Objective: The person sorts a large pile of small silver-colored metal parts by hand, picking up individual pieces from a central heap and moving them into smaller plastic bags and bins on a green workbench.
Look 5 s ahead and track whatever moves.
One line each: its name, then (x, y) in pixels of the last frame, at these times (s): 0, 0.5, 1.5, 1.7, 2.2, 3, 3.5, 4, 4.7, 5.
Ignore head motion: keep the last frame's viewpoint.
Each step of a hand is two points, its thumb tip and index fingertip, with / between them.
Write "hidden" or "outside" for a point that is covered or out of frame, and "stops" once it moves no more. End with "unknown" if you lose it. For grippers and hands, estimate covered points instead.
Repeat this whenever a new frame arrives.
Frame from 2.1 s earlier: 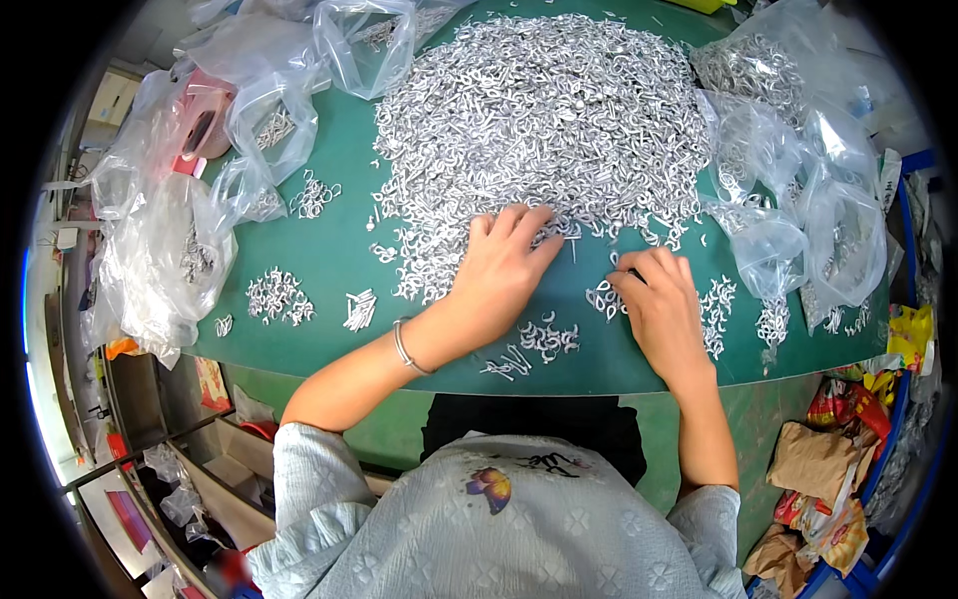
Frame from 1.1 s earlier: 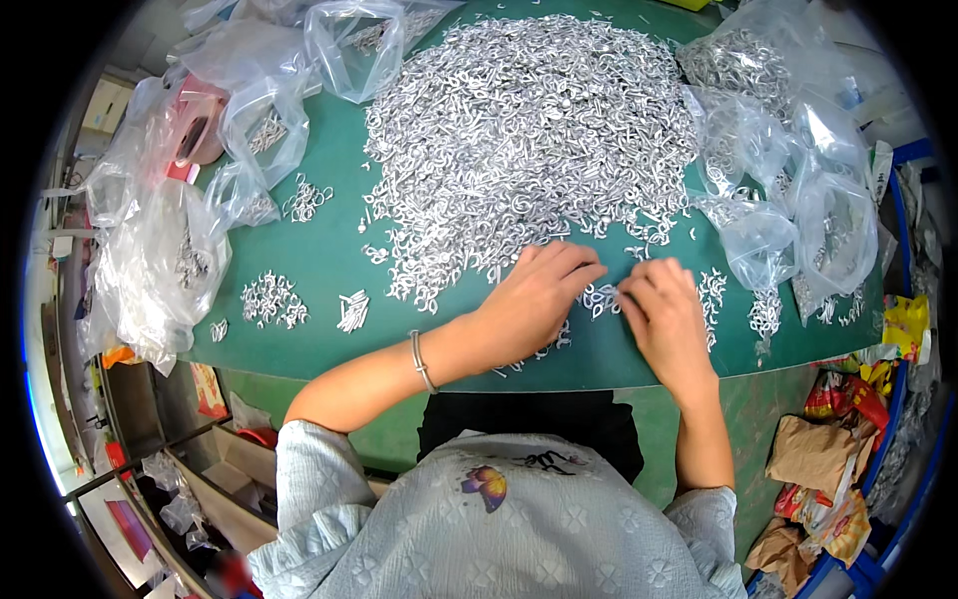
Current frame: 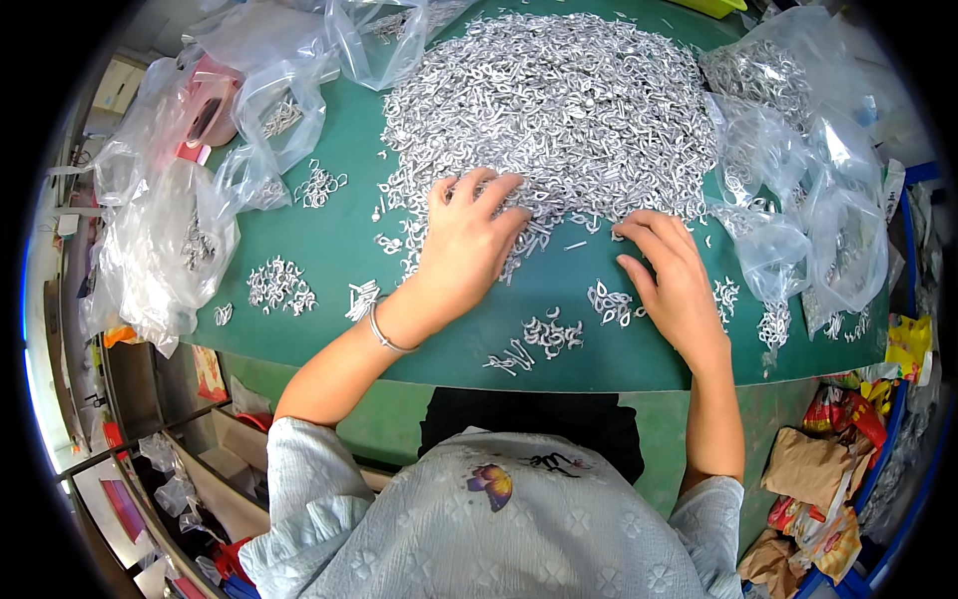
left hand: (512, 226)/(521, 215) (501, 231)/(507, 219) (505, 237)/(517, 209) (508, 240)/(520, 213) (504, 232)/(520, 217) (531, 219)/(565, 185) (540, 256)/(564, 240) (588, 255)/(606, 241) (589, 241)/(605, 232) (596, 245)/(603, 238)
right hand: (625, 259)/(625, 232) (566, 252)/(565, 238) (602, 268)/(595, 256) (631, 263)/(623, 246) (680, 264)/(688, 231) (559, 288)/(557, 232) (672, 258)/(678, 241) (662, 229)/(674, 225) (634, 315)/(636, 305) (648, 264)/(657, 254)

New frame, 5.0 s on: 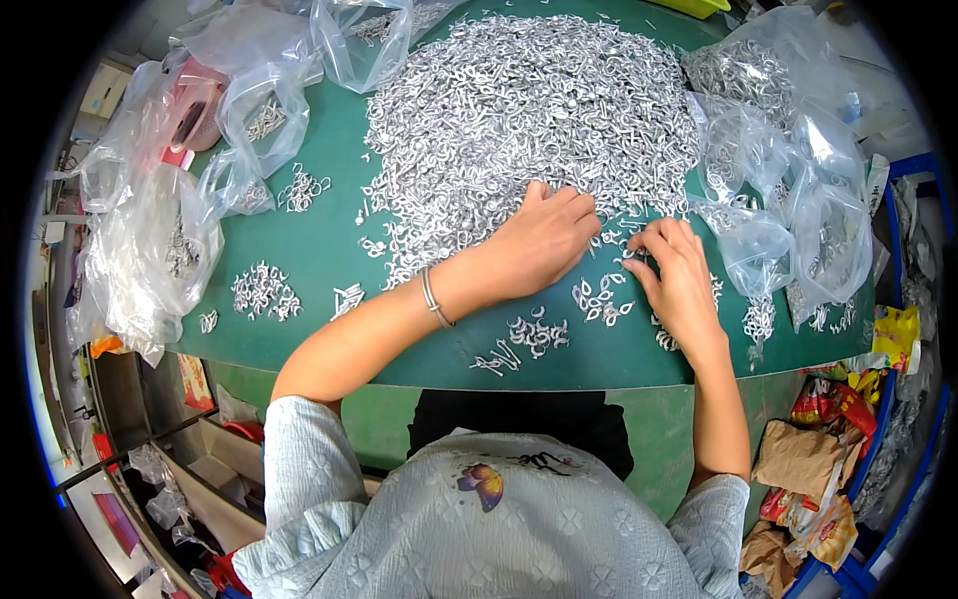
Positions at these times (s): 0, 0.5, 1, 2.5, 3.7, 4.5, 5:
bunch of silver teardrop-shaped parts: (600, 299) (600, 299) (600, 299) (596, 308) (525, 403) (381, 396) (441, 374)
left hand: (579, 245)/(586, 237) (587, 254)/(594, 242) (596, 263)/(598, 253) (587, 398)/(610, 399) (541, 372)/(544, 403) (364, 364)/(387, 350) (438, 336)/(460, 333)
right hand: (632, 262)/(640, 252) (629, 263)/(644, 252) (639, 260)/(650, 256) (606, 313)/(601, 283) (620, 395)/(614, 382) (592, 350)/(591, 339) (591, 340)/(591, 329)

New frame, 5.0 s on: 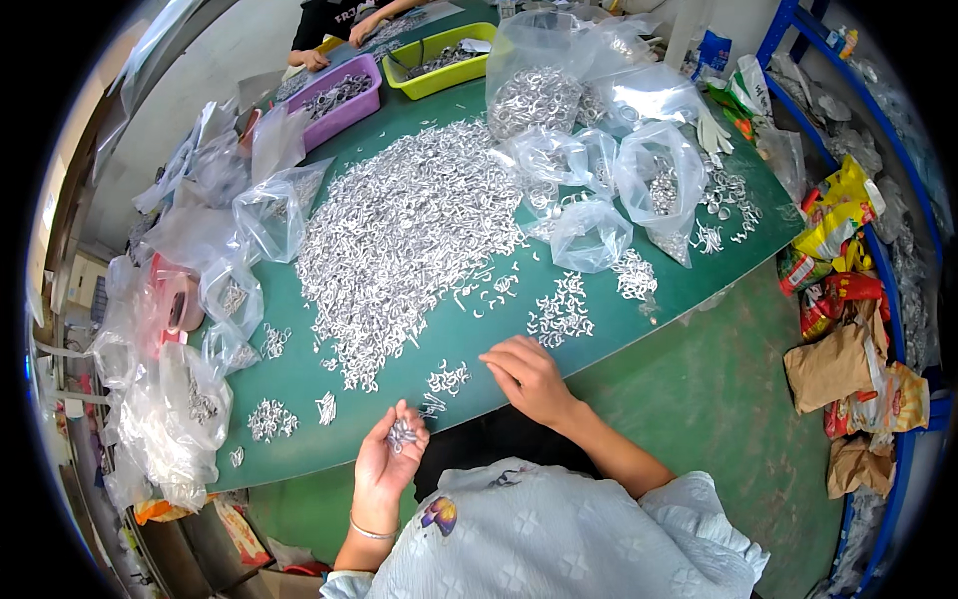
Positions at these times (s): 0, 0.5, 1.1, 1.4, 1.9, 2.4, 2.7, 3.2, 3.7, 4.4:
bunch of silver teardrop-shaped parts: (401, 434) (545, 430) (637, 360) (640, 356) (628, 363) (628, 364) (620, 372) (623, 366) (605, 370) (584, 424)
dense bunch of silver oval parts: (635, 276) (635, 276) (622, 294) (620, 317) (623, 353) (628, 359) (620, 372) (623, 366) (604, 369) (581, 422)
left hand: (390, 408)/(403, 401) (548, 405)/(573, 408) (622, 327)/(661, 332) (615, 322)/(650, 315) (630, 326)/(656, 322) (620, 334)/(641, 326) (621, 334)/(646, 334) (624, 338)/(638, 346) (602, 340)/(622, 344) (603, 396)/(617, 407)
right hand: (492, 367)/(487, 360) (660, 269)/(655, 249) (624, 295)/(610, 275) (625, 324)/(610, 305) (635, 370)/(622, 348) (643, 370)/(633, 346) (625, 380)/(611, 356) (658, 338)/(655, 328) (645, 300)/(637, 289) (653, 301)/(644, 292)

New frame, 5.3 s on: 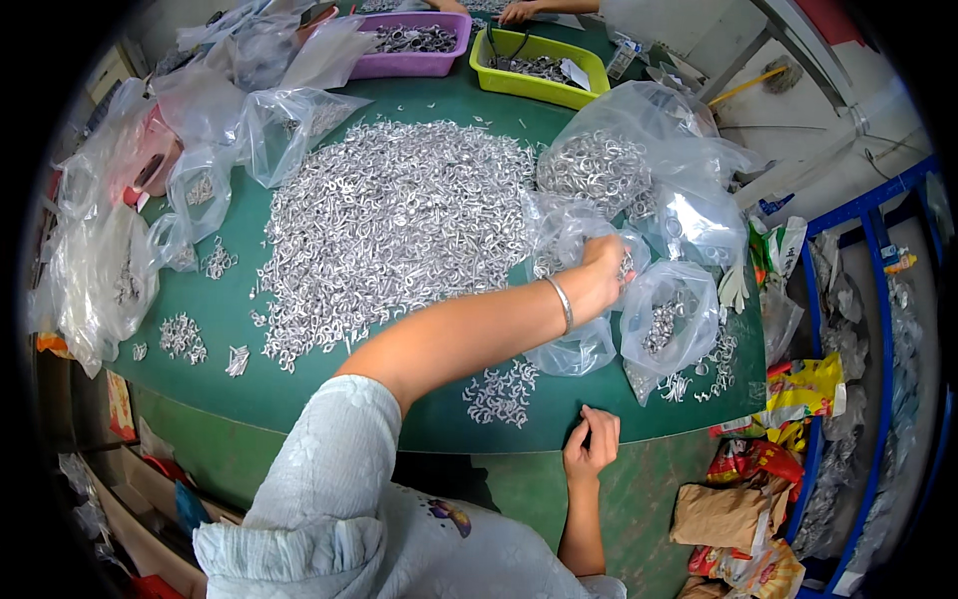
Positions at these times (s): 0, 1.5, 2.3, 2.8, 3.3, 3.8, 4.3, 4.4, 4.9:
small clear plastic bag: (573, 346) (573, 346) (573, 346) (563, 349) (560, 360) (577, 340) (581, 340) (581, 341) (573, 348)
left hand: (612, 245)/(620, 244) (562, 287)/(566, 286) (612, 254)/(610, 254) (593, 332)/(594, 321) (562, 304)/(565, 294) (497, 337)/(508, 322) (388, 365)/(391, 338) (363, 384)/(363, 360) (349, 439)/(335, 396)
right hand: (589, 417)/(586, 407) (584, 418)/(583, 408) (582, 418)/(583, 406) (582, 411)/(608, 391) (583, 386)/(593, 375) (608, 358)/(607, 361) (600, 363)/(612, 354) (592, 374)/(614, 358) (418, 423)/(407, 396)

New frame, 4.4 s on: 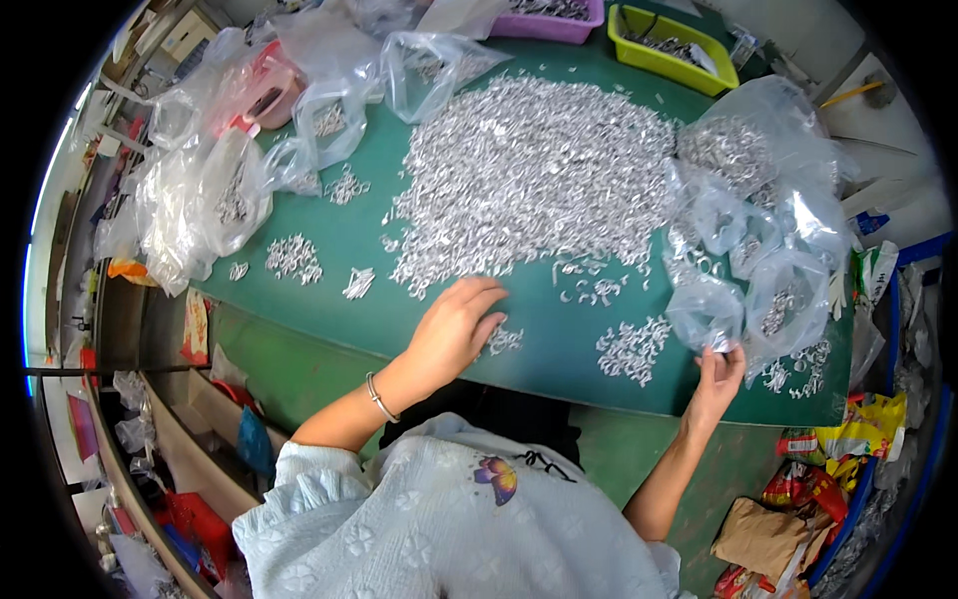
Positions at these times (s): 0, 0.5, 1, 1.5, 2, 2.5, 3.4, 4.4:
small bunch of silver C-shaped parts: (504, 340) (504, 340) (482, 352) hidden hidden hidden (293, 239) hidden
left hand: (499, 318)/(504, 294) (466, 375)/(463, 328) (486, 372)/(483, 342) (502, 405)/(523, 419) (509, 363)/(546, 376) (323, 295)/(337, 327) (314, 246)/(310, 234) (482, 263)/(491, 224)
right hand: (708, 348)/(728, 338) (547, 366)/(543, 335) (501, 362)/(487, 330) (511, 383)/(503, 346) (503, 439)/(490, 408) (539, 374)/(528, 364) (466, 367)/(459, 338) (538, 292)/(535, 273)

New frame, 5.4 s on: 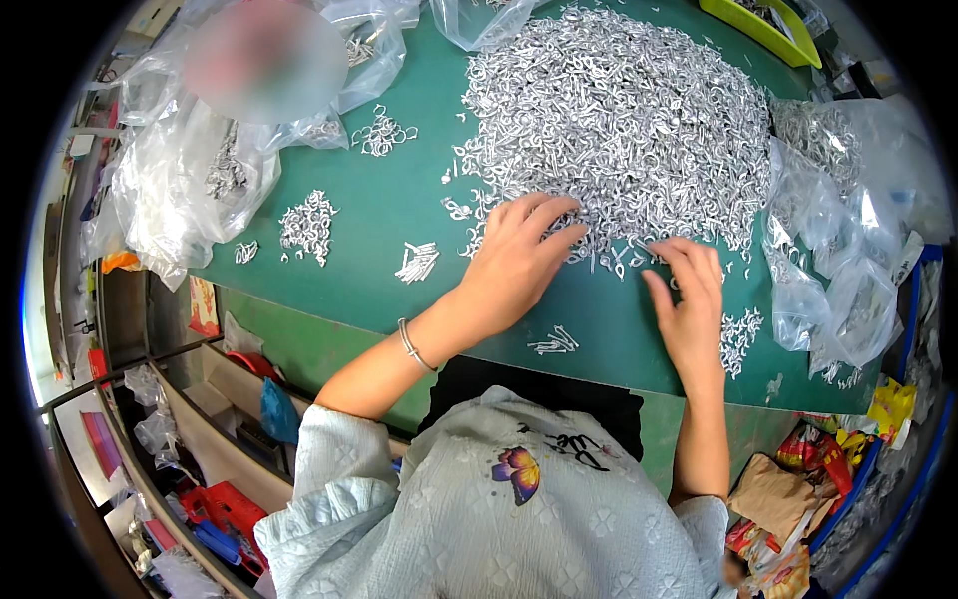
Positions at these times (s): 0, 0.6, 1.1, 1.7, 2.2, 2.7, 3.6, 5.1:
left hand: (558, 256)/(583, 230) (573, 263)/(582, 250) (603, 330)/(608, 319) (601, 239)/(626, 217) (601, 239)/(621, 215) (573, 240)/(596, 221) (599, 236)/(602, 228) (543, 271)/(569, 253)
right hand: (650, 276)/(657, 248) (612, 278)/(617, 262) (642, 309)/(649, 303) (661, 271)/(669, 242) (678, 246)/(689, 220) (664, 236)/(676, 231) (625, 216)/(625, 206) (654, 256)/(652, 237)

